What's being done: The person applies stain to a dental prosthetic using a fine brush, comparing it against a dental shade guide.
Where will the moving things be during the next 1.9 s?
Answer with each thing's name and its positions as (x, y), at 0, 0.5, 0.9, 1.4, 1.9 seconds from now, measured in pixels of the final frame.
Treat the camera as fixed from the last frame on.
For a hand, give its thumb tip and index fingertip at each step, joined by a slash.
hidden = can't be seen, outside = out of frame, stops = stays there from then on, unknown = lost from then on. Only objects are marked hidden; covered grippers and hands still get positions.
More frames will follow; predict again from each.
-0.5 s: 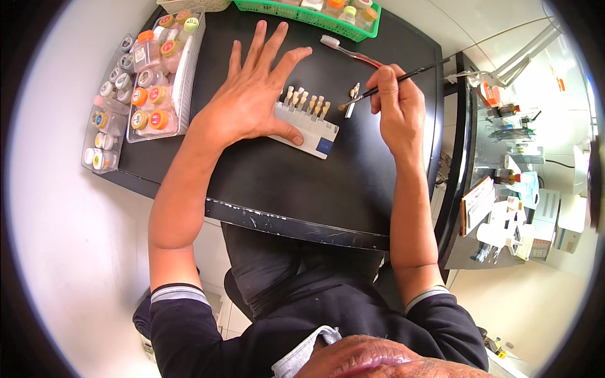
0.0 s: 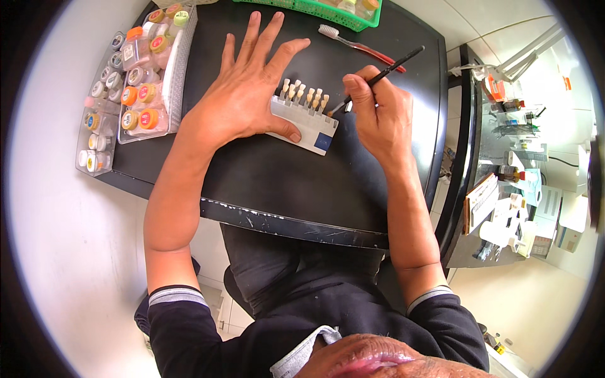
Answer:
thin black paintbrush: (377, 78) (368, 78) (369, 79) (425, 75) (367, 75)
single tooth shade tab with metal stem: (349, 106) (349, 106) (349, 106) (349, 106) (356, 90)
right hand: (341, 78)/(347, 87) (337, 80)/(343, 91) (339, 80)/(344, 89) (406, 61)/(403, 71) (350, 93)/(367, 83)

